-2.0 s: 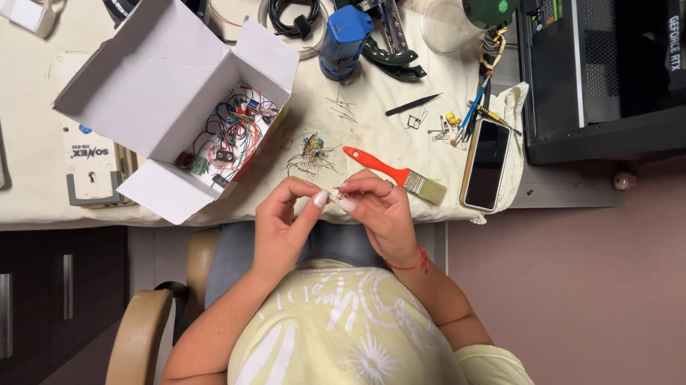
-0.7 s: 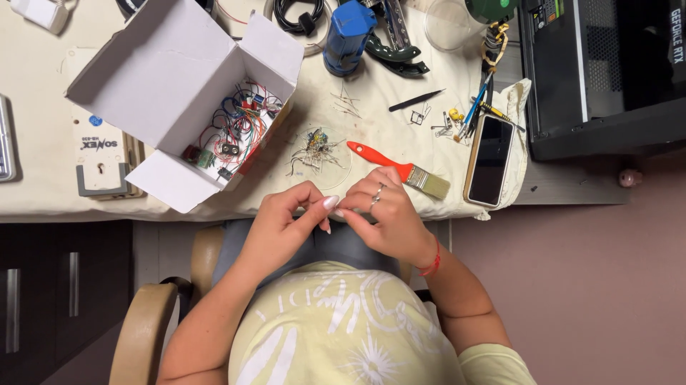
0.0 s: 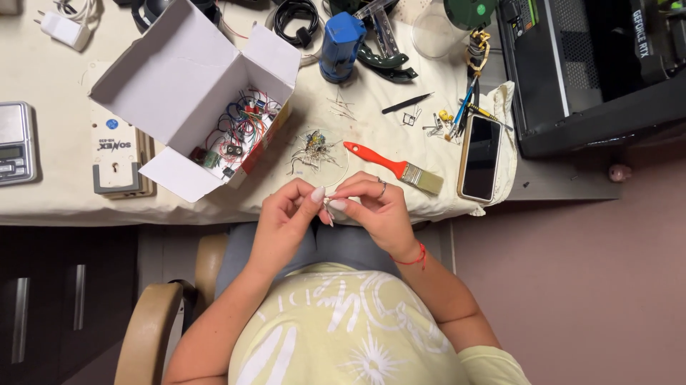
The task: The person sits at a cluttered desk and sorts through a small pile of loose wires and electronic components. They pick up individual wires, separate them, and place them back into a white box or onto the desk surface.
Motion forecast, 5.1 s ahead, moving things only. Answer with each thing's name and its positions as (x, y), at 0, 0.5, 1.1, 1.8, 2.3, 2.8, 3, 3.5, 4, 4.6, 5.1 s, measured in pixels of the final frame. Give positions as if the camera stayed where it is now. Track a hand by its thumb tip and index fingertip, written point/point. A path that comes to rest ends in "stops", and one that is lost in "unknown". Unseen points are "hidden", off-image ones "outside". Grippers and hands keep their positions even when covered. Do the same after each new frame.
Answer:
small electronic component with thin wire leads: (327, 200) (329, 211) (333, 212) (330, 200) (335, 206) (327, 188) (327, 193) (336, 197) (341, 194) (337, 192) (364, 170)
left hand: (323, 190)/(326, 206) (323, 200)/(318, 224) (333, 202)/(325, 224) (319, 194)/(314, 218) (330, 203)/(315, 219) (312, 191)/(305, 208) (320, 194)/(318, 203) (330, 201)/(326, 206) (325, 204)/(320, 210) (326, 199)/(324, 201) (303, 191)/(301, 195)
right hand: (334, 203)/(333, 195) (336, 220)/(341, 217) (332, 219)/(342, 224) (339, 198)/(336, 221) (341, 209)/(362, 223) (350, 184)/(339, 184) (332, 188)/(332, 185) (338, 185)/(342, 189) (345, 186)/(349, 193) (342, 183)/(351, 197) (369, 163)/(375, 179)

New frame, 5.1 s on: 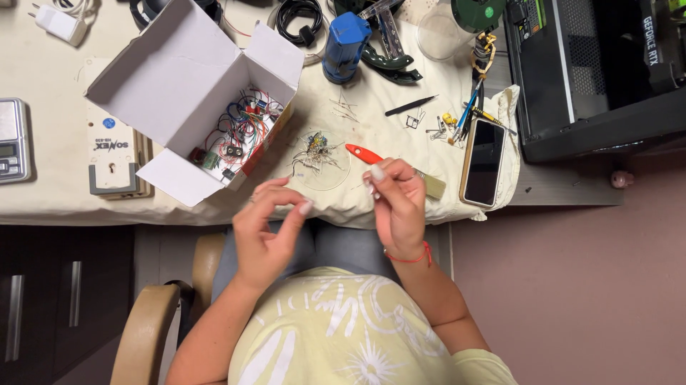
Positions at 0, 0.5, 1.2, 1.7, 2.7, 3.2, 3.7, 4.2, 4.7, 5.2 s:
small electronic component with thin wire leads: (370, 179) (337, 195) (333, 195) (372, 175) (342, 195) (356, 186) (348, 193) (339, 195) (344, 197) (350, 209)
left hand: (307, 201)/(305, 205) (332, 196)/(334, 199) (331, 196)/(329, 200) (295, 194)/(292, 195) (332, 202)/(334, 203) (333, 199)/(325, 192) (328, 194)/(323, 196) (330, 198)/(334, 191) (335, 207)/(342, 199) (345, 218)/(351, 211)
right hand: (374, 172)/(380, 188) (343, 190)/(350, 203) (337, 188)/(345, 199) (379, 165)/(385, 181) (349, 186)/(359, 203) (364, 178)/(372, 197) (356, 183)/(366, 201) (346, 185)/(355, 198) (347, 189)/(352, 194) (349, 195)/(354, 201)

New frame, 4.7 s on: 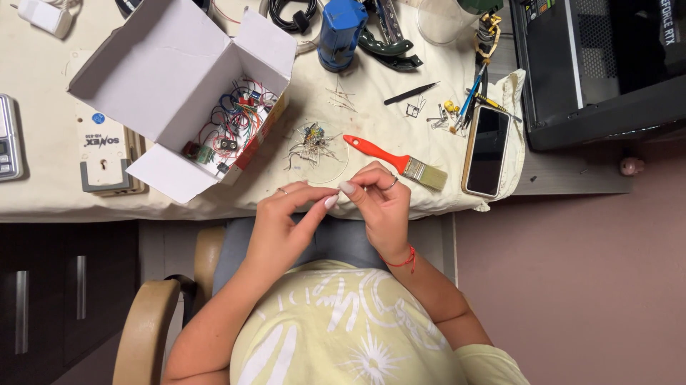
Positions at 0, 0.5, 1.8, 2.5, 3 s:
left hand: (330, 202)/(338, 193) (341, 213)/(347, 206) (337, 209)/(346, 203) stops

